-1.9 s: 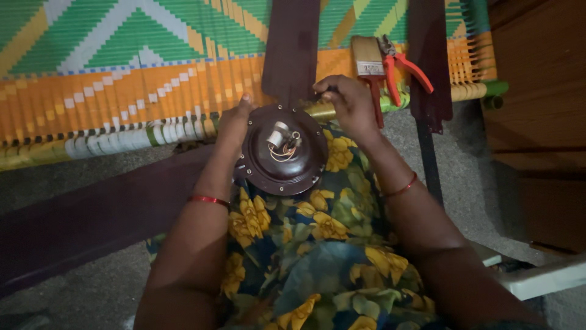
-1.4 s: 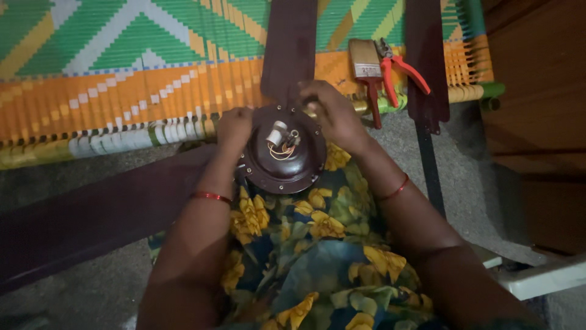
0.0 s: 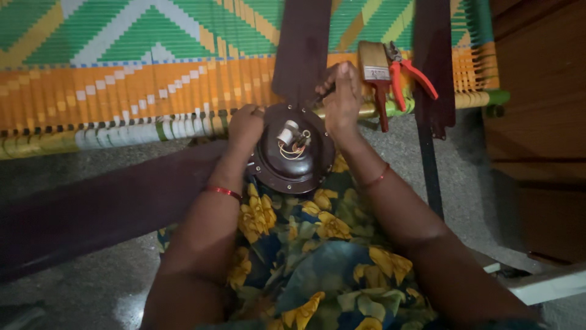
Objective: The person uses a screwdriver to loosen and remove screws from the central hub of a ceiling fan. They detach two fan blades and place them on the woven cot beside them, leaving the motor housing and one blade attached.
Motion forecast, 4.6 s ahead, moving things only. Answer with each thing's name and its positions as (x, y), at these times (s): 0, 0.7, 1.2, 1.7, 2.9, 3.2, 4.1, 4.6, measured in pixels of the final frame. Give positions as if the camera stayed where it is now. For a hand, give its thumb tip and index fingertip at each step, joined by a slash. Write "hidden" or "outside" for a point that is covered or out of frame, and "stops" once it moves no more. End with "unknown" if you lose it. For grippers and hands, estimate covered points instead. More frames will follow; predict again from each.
black-handled screwdriver: (322, 94) (314, 89) (336, 97) (337, 96) (338, 92) stops
left hand: (261, 107)/(261, 108) (263, 106)/(263, 109) (269, 99)/(268, 100) (268, 99)/(269, 99) (266, 94)/(266, 97) stops
right hand: (348, 64)/(336, 76) (320, 49)/(317, 57) (340, 89)/(344, 74) (347, 98)/(351, 83) (351, 87)/(354, 77) (355, 86)/(356, 70) (352, 88)/(347, 75) (351, 88)/(352, 74)

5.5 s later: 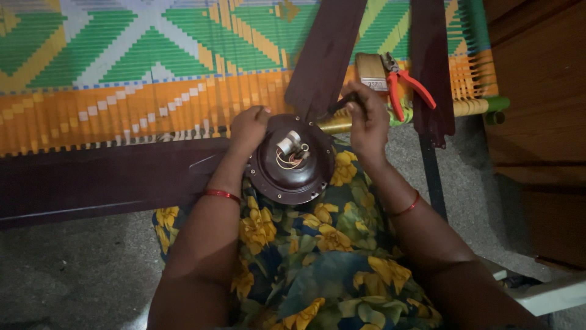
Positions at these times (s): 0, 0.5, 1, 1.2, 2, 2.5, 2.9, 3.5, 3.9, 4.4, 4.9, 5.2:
dark brown ceiling fan with two blades: (291, 159) (288, 157) (289, 155) (288, 155) (287, 158) (288, 158) (283, 159) (279, 149) stops
black-handled screwdriver: (337, 105) (335, 105) (339, 106) (338, 109) (333, 115) (334, 113) (327, 113) (311, 106) (313, 104) (324, 101) (315, 103) (330, 109)
small metal screw: (310, 123) (309, 122) (314, 121) (313, 122) (313, 125) (314, 126) (310, 127) (296, 117) (294, 115) (295, 116) hidden hidden
left hand: (268, 108)/(266, 111) (268, 108)/(267, 103) (274, 108)/(271, 100) (272, 108)/(271, 101) (270, 107)/(270, 103) (269, 105)/(269, 103) (265, 104)/(262, 102) (253, 106)/(244, 101) stops
right hand: (351, 104)/(353, 85) (349, 106)/(346, 92) (352, 107)/(350, 93) (342, 105)/(344, 98) (339, 112)/(339, 107) (338, 115)/(335, 102) (334, 109)/(333, 99) (320, 100)/(316, 92) (320, 96)/(320, 89) (337, 97)/(336, 84) (311, 104)/(315, 98) (300, 109)/(299, 105)

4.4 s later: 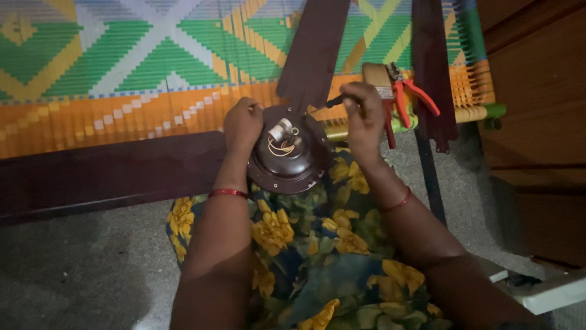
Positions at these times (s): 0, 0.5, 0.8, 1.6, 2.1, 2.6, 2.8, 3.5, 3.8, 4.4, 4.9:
black-handled screwdriver: (333, 102) (321, 106) (335, 112) (368, 125) (367, 127) (368, 123) (373, 122) (370, 178) hidden hidden hidden
small metal screw: (305, 116) hidden hidden (357, 103) (356, 103) hidden hidden hidden hidden hidden hidden
right hand: (345, 98)/(345, 86) (318, 107)/(321, 101) (307, 111)/(306, 108) (361, 94)/(358, 92) (363, 97)/(363, 95) (376, 90)/(380, 88) (382, 90)/(381, 86) (334, 145)/(332, 138) (362, 120)/(359, 114) (361, 118)/(359, 104) (361, 121)/(360, 107)

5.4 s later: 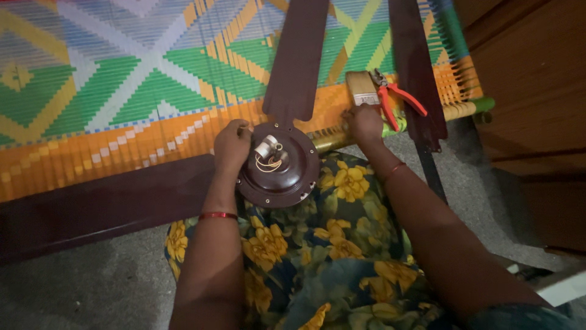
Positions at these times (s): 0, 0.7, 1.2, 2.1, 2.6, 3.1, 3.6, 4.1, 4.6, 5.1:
dark brown ceiling fan with two blades: (278, 165) (278, 165) (275, 165) (291, 163) stops
black-handled screwdriver: hidden hidden hidden (358, 178) (354, 181) (350, 183) (348, 181) stops
left hand: (248, 128)/(245, 123) (249, 127)/(246, 124) (233, 134)/(227, 125) (238, 159)/(240, 156) (257, 144)/(256, 130) (325, 232)/(335, 208) (345, 269)/(355, 239) (337, 234)/(341, 198) (255, 177)/(247, 144) (261, 192)/(242, 153)
right hand: (344, 116)/(349, 117) (353, 112)/(355, 106) (305, 154)/(307, 134) (319, 147)/(318, 141) (323, 151)/(320, 143) (324, 146)/(322, 138) (323, 144)/(324, 136) (323, 144)/(323, 138) (322, 143)/(321, 131) (323, 142)/(321, 131)

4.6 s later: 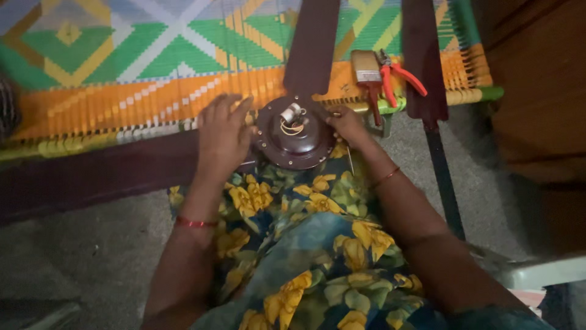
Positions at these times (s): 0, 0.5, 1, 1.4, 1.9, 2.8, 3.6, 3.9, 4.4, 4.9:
black-handled screwdriver: (349, 156) (351, 155) (358, 122) (365, 92) (345, 87) (324, 82) (314, 80) (314, 78) (310, 76) (309, 80)
left hand: (257, 128)/(251, 95) (265, 156)/(252, 118) (266, 157)/(252, 121) (266, 155)/(254, 128) (268, 156)/(255, 128) (266, 159)/(254, 129) (267, 160)/(255, 129) (268, 161)/(255, 129) (268, 160)/(255, 130) (273, 157)/(257, 133)
right hand: (328, 121)/(330, 111) (329, 119)/(328, 110) (332, 117)/(337, 105) (375, 80)/(382, 66) (354, 80)/(357, 71) (330, 76)/(332, 68) (312, 70)/(312, 64) (312, 70)/(311, 67) (308, 66)/(301, 63) (319, 49)/(316, 67)

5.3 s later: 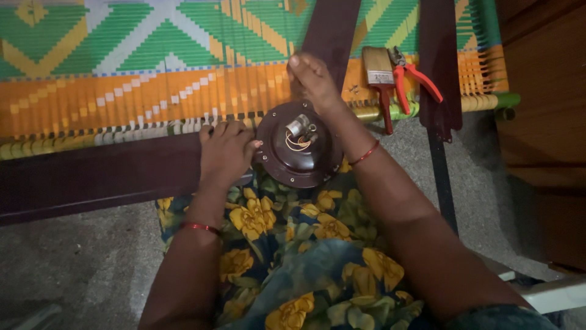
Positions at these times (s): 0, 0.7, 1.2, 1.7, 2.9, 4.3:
black-handled screwdriver: (299, 86) (326, 87) stops
left hand: (258, 143)/(251, 136) (254, 139)/(250, 132) (255, 138)/(241, 119) (255, 137)/(243, 123) (254, 135)/(242, 127) (251, 133)/(240, 127)
right hand: (298, 57)/(298, 77) (327, 68)/(340, 64) (325, 73)/(327, 54) (330, 75)/(334, 66) stops

